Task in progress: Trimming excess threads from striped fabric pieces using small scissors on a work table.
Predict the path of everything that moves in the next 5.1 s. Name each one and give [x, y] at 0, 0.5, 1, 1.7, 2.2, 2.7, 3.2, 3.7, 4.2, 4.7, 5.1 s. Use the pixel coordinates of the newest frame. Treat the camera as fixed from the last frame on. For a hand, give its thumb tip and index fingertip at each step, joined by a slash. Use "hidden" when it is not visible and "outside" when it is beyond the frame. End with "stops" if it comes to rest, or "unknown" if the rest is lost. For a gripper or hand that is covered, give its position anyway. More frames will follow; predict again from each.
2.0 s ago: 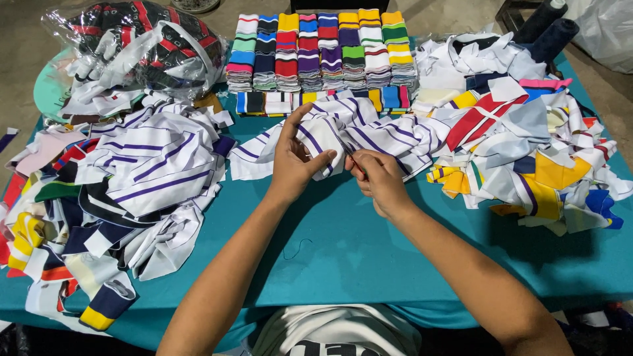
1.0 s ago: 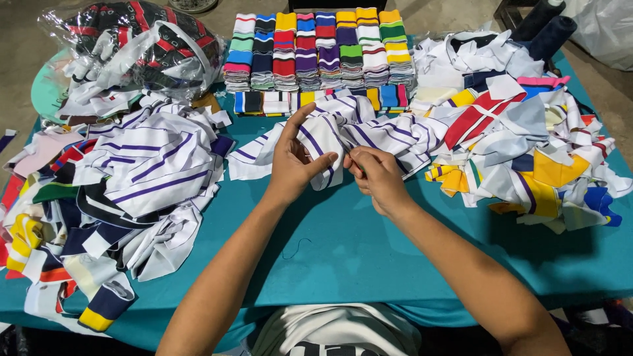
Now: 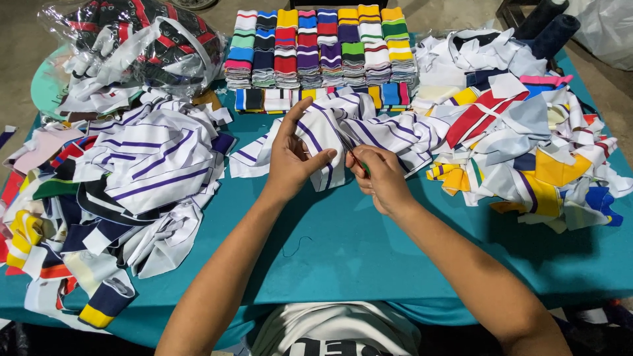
small thread scissors: [353, 154] [352, 151] [352, 151] [354, 151] [355, 151] [355, 152] [356, 150] [358, 151] [359, 149] [363, 150] [385, 141]
left hand: [331, 156]/[304, 102] [333, 157]/[309, 100] [338, 161]/[313, 104] [346, 167]/[326, 107] [347, 168]/[325, 107] [343, 165]/[321, 103] [349, 171]/[328, 106] [349, 173]/[332, 108] [349, 178]/[337, 112] [342, 172]/[328, 107] [303, 124]/[312, 126]
right hand: [355, 153]/[344, 166] [355, 151]/[344, 164] [355, 151]/[346, 163] [357, 147]/[357, 167] [358, 146]/[359, 167] [355, 146]/[359, 170] [358, 146]/[357, 168] [360, 146]/[358, 165] [361, 147]/[353, 161] [365, 145]/[353, 159] [387, 145]/[388, 130]

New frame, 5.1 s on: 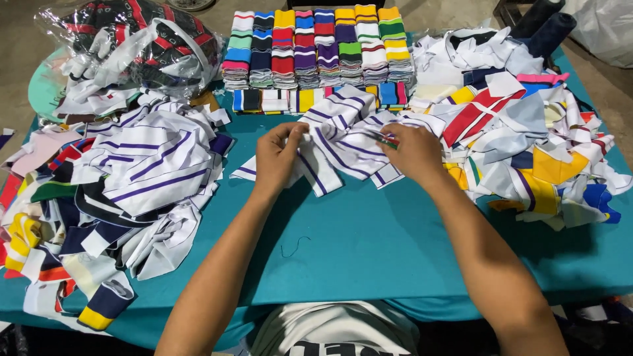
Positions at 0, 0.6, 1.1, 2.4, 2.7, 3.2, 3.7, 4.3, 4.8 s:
white fabric with purple stripes: [344, 138] [339, 141] [340, 137] [335, 147] [332, 146] stops
small thread scissors: [383, 140] [398, 124] [421, 119] [387, 127] [351, 158] [342, 165] [342, 148] stops
left hand: [300, 125]/[309, 127] [294, 129]/[292, 114] [291, 135]/[288, 113] [297, 136]/[295, 116] [305, 141]/[302, 117] [320, 151]/[305, 112] [325, 159]/[310, 115] stops
right hand: [384, 145]/[385, 130] [382, 127]/[392, 116] [406, 107]/[409, 106] [374, 122]/[376, 124] [340, 151]/[339, 161] [343, 151]/[330, 169] [348, 145]/[339, 170] stops

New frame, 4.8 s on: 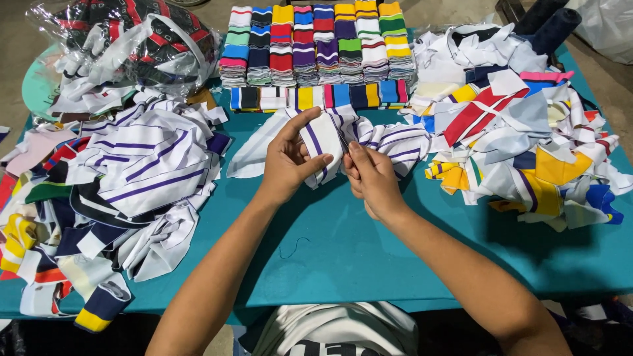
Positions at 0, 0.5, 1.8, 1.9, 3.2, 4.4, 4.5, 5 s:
small thread scissors: [347, 143] [349, 141] [352, 142] [353, 142] [355, 140] [353, 136] [354, 137] [370, 145]
left hand: [331, 161]/[316, 112] [337, 166]/[322, 113] [339, 171]/[328, 117] [341, 174]/[331, 120] [342, 180]/[340, 124] [338, 182]/[340, 128] [339, 183]/[340, 129] [319, 141]/[316, 125]
right hand: [353, 142]/[346, 167] [355, 140]/[346, 164] [358, 137]/[350, 163] [358, 137]/[350, 162] [361, 135]/[354, 161] [361, 136]/[352, 163] [361, 137]/[351, 162] [358, 135]/[364, 156]

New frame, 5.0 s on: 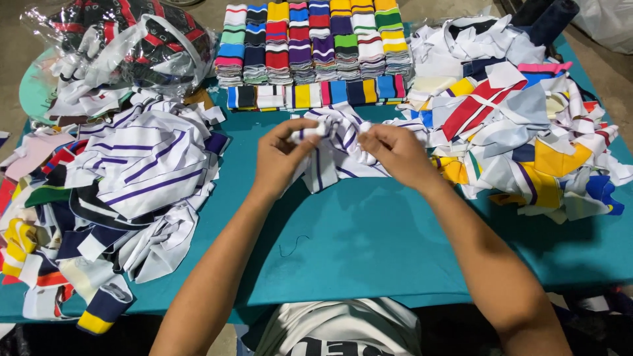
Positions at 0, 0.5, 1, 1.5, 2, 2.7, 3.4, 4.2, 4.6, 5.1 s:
white fabric with purple stripes: [342, 146] [349, 143] [353, 145] [352, 138] [353, 144] [346, 145] [344, 150] [351, 140] [351, 137] [352, 134]
small thread scissors: [370, 141] [417, 107] [413, 109] [409, 110] [373, 128] [371, 127] [353, 139] [342, 150] [342, 153] [346, 148]
left hand: [319, 138]/[315, 121] [278, 137]/[288, 107] [305, 152]/[302, 141] [303, 141]/[309, 123] [314, 156]/[300, 107] [299, 135]/[301, 113] [313, 145]/[309, 106] [318, 134]/[308, 99] [329, 142]/[316, 96] [340, 149]/[326, 100]
right hand: [358, 131]/[364, 152] [409, 108]/[409, 101] [374, 132]/[379, 112] [393, 107]/[396, 104] [361, 129]/[360, 134] [355, 128]/[359, 126] [347, 138]/[343, 132] [349, 147]/[335, 157] [346, 148]/[333, 162] [348, 139]/[348, 166]

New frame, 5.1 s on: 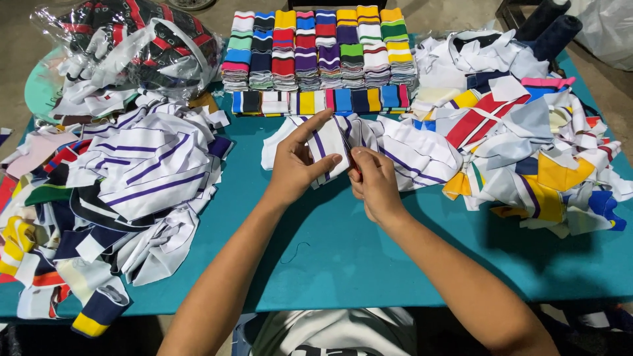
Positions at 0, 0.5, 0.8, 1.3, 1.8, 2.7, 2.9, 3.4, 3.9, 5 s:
white fabric with purple stripes: [358, 142] [354, 142] [355, 142] [357, 142] [357, 143] [358, 144] [359, 144] [360, 146] [356, 156] [357, 150]
small thread scissors: [351, 156] [352, 154] [353, 152] [356, 152] [358, 153] [359, 151] [361, 151] [360, 150] [365, 149] [404, 116]
left hand: [346, 157]/[333, 108] [349, 163]/[337, 112] [352, 170]/[341, 113] [351, 175]/[340, 115] [352, 175]/[339, 111] [354, 177]/[340, 111] [354, 180]/[344, 115] [353, 176]/[342, 112] [313, 137]/[317, 122] [292, 124]/[296, 96]
right hand: [354, 147]/[354, 174] [354, 146]/[355, 170] [357, 146]/[357, 170] [359, 146]/[358, 167] [360, 144]/[359, 166] [361, 147]/[355, 164] [361, 143]/[356, 163] [360, 145]/[354, 163] [361, 155]/[364, 143] [396, 120]/[394, 122]

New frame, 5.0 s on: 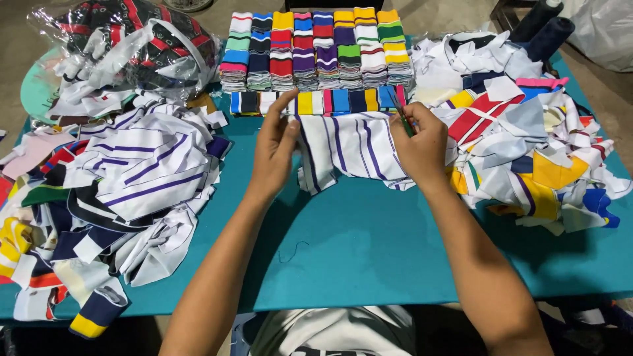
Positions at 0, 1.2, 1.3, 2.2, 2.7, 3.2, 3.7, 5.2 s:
white fabric with purple stripes: [356, 148] [358, 148] [356, 149] [364, 146] [363, 145] [363, 145] [363, 140] [366, 140]
small thread scissors: [402, 115] [358, 142] [363, 144] [354, 165] [345, 153] [340, 150] [341, 145] [336, 146]
left hand: [292, 123]/[295, 95] [329, 147]/[286, 106] [331, 173]/[295, 114] [313, 151]/[300, 118] [324, 151]/[301, 108] [324, 151]/[300, 106] [325, 148]/[294, 93] [315, 127]/[297, 88]
right hand: [395, 119]/[392, 121] [362, 140]/[350, 152] [365, 141]/[353, 151] [364, 167]/[364, 181] [352, 158]/[348, 173] [347, 164]/[342, 174] [346, 152]/[341, 163] [338, 142]/[333, 161]

